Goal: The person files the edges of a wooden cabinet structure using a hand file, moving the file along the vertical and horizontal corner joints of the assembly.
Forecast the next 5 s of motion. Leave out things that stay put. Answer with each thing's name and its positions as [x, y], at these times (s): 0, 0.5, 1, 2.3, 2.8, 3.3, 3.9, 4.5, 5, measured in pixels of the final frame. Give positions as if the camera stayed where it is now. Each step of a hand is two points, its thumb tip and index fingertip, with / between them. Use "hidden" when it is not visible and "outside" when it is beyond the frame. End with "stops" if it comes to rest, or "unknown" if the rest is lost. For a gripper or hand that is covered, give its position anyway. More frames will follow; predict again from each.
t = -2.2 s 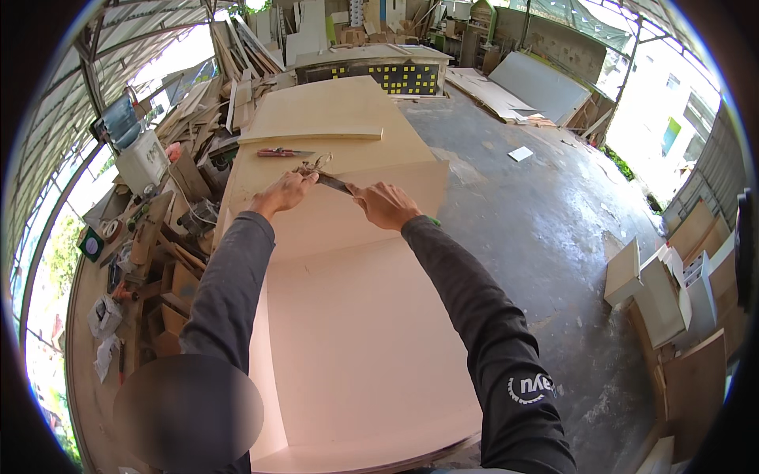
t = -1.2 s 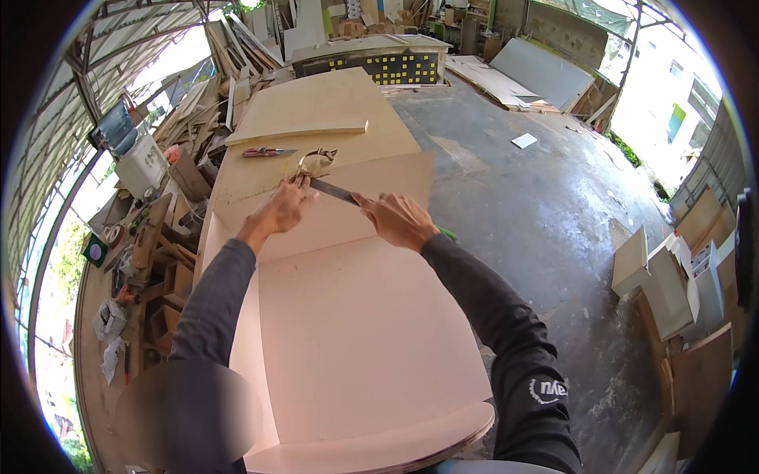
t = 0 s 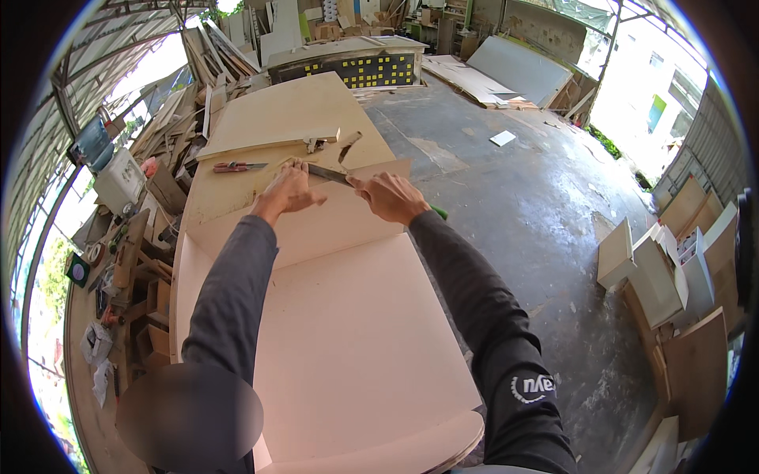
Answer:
green-handled flat file: [343, 179] [373, 188] [385, 191] [405, 181] [494, 255] [551, 424] [528, 408] [528, 305] [441, 243]
left hand: [320, 200]/[300, 161] [340, 214]/[325, 165] [348, 222]/[335, 169] [370, 211]/[357, 156] [346, 198]/[348, 163] [216, 232]/[218, 205] [237, 289]/[239, 261] [381, 249]/[375, 233] [371, 160]/[349, 174]
right hand: [368, 189]/[358, 183] [398, 203]/[384, 195] [411, 206]/[397, 193] [430, 199]/[420, 197] [512, 286]/[511, 269] [538, 439]/[542, 439] [523, 418]/[524, 414] [532, 314]/[524, 307] [450, 261]/[434, 248]

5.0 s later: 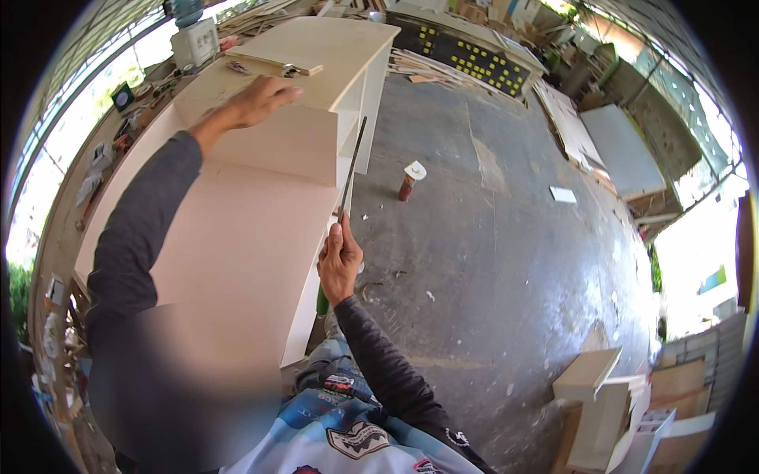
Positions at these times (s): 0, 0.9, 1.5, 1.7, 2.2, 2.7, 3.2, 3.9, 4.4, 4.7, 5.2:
green-handled flat file: [343, 206] [339, 135] [341, 137] [344, 138] [342, 136] [345, 142] [335, 141] [335, 137] [329, 149] [329, 136] [331, 130]
left hand: [299, 92]/[287, 99] [359, 85]/[358, 101] [364, 84]/[359, 103] [365, 87]/[359, 103] [360, 81]/[358, 100] [369, 91]/[365, 103] [357, 95]/[361, 98] [359, 92]/[352, 94] [351, 108]/[346, 90] [349, 102]/[341, 85] [351, 96]/[340, 87]
right hand: [334, 226]/[339, 209] [329, 155]/[346, 142] [332, 153]/[348, 143] [331, 158]/[351, 147] [330, 160]/[352, 143] [331, 159]/[352, 145] [321, 166]/[340, 147] [322, 152]/[341, 136] [316, 163]/[330, 146] [318, 157]/[334, 138] [322, 154]/[340, 128]

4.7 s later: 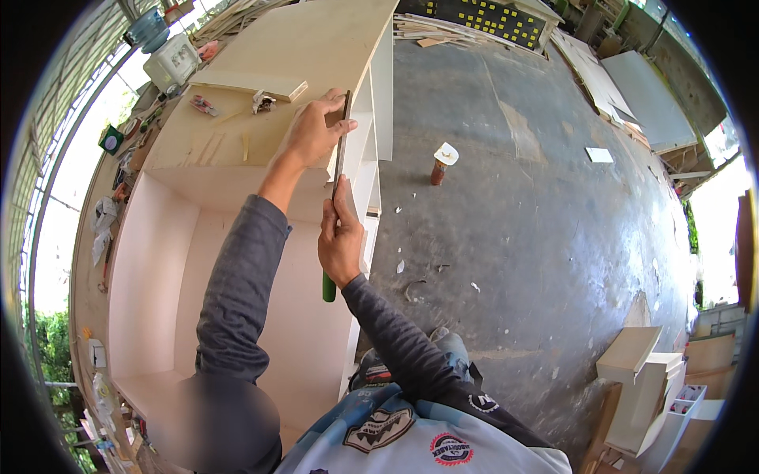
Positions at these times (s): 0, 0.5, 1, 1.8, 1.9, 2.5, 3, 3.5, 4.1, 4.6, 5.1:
green-handled flat file: [338, 175] [339, 164] [352, 180] [366, 175] [350, 171] [397, 200] [324, 254] [318, 258] [324, 250] [328, 223] [327, 220]
left hand: [354, 124]/[339, 98] [355, 114]/[338, 100] [299, 163]/[296, 162] [339, 228]/[332, 210] [334, 248]/[330, 235] [277, 258]/[271, 249] [339, 218]/[294, 138] [339, 208]/[292, 140] [334, 221]/[297, 141] [337, 225]/[300, 144] [332, 211]/[298, 142]
right hand: [330, 208]/[345, 177] [335, 199]/[350, 164] [345, 198]/[357, 171] [346, 183]/[352, 172] [332, 176]/[338, 167] [388, 194]/[391, 195] [311, 271]/[328, 245] [310, 276]/[328, 246] [318, 265]/[333, 236] [317, 252]/[334, 224] [318, 237]/[334, 210]

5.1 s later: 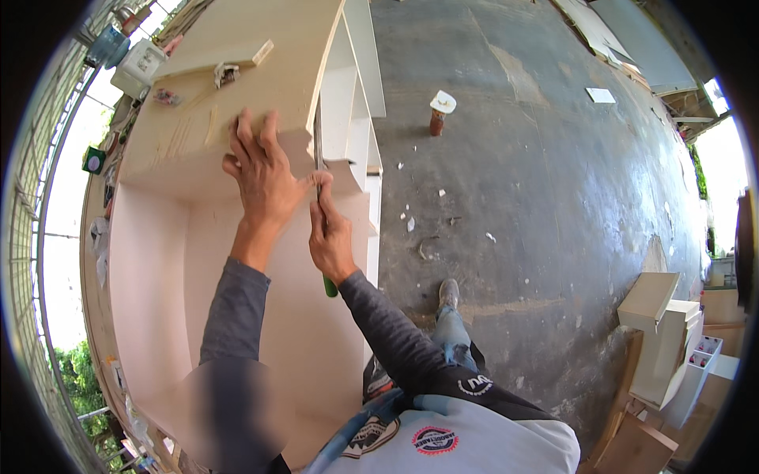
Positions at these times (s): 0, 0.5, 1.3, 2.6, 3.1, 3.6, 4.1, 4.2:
green-handled flat file: [320, 187] [321, 181] [329, 197] [314, 219] [302, 176] [296, 209] [286, 173] [286, 185]
left hand: [325, 176]/[271, 107] [327, 172]/[269, 105] [334, 189]/[273, 119] [295, 156]/[282, 102] [279, 137]/[284, 98] [278, 141]/[280, 104] [283, 138]/[285, 100] [277, 142]/[277, 103]
right hand: [314, 208]/[327, 174] [317, 200]/[330, 168] [322, 219]/[334, 188] [317, 208]/[319, 192] [311, 163]/[308, 153] [302, 181]/[303, 168] [298, 148]/[292, 142] [294, 160]/[289, 155]

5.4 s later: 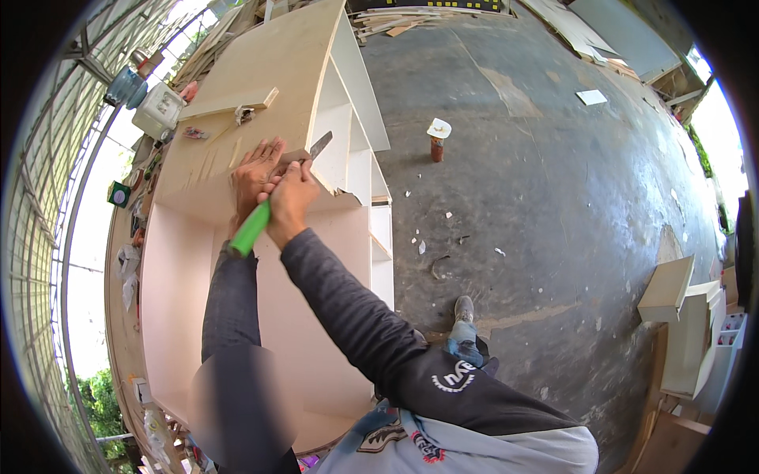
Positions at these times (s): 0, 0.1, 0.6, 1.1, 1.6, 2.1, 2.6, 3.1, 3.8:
green-handled flat file: [285, 182] [291, 199] [279, 199] [317, 209] [336, 211] [387, 197] [395, 197] [358, 204] [329, 216]
left hand: [277, 170]/[274, 145] [282, 168]/[278, 144] [281, 168]/[281, 144] [283, 164]/[282, 141] [299, 167]/[309, 150] [315, 167]/[313, 159] [346, 182]/[338, 185] [304, 163]/[301, 164] [299, 100]/[303, 83]
right hand: [293, 166]/[284, 167] [301, 176]/[299, 173] [288, 169]/[277, 175] [309, 192]/[314, 183] [335, 195]/[333, 191] [387, 177]/[389, 182] [405, 180]/[397, 180] [358, 186]/[357, 191] [341, 195]/[319, 217]

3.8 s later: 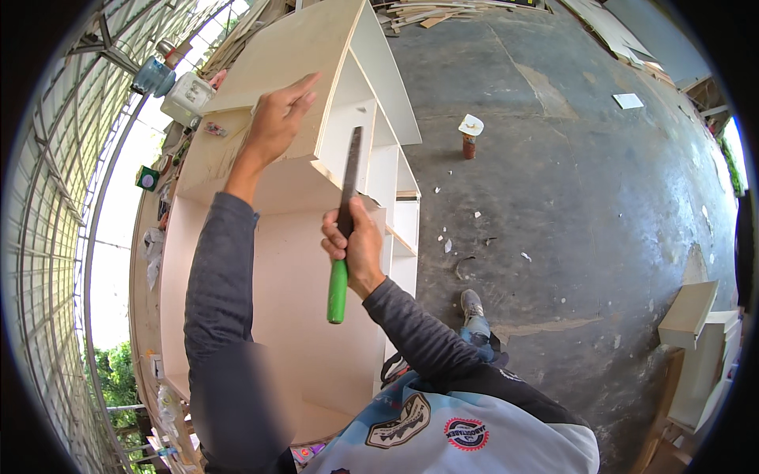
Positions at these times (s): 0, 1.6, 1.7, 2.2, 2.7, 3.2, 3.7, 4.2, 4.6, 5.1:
green-handled flat file: [345, 218] [328, 210] [329, 210] [355, 206] [341, 200] [322, 198] [392, 208] [361, 222] [366, 229] [374, 237]
left hand: [316, 99]/[322, 81] [314, 170]/[324, 136] [314, 170]/[324, 137] [316, 172]/[325, 140] [314, 174]/[327, 143] [307, 172]/[328, 136] [316, 165]/[311, 154] [319, 163]/[316, 148] [301, 174]/[307, 154] [317, 164]/[327, 154]
right hand: [359, 197]/[335, 219] [333, 184]/[321, 172] [333, 184]/[321, 173] [351, 180]/[339, 179] [340, 173]/[327, 172] [331, 163]/[322, 150] [394, 191]/[389, 173] [356, 205]/[359, 184] [365, 221]/[375, 200] [369, 229]/[379, 208]

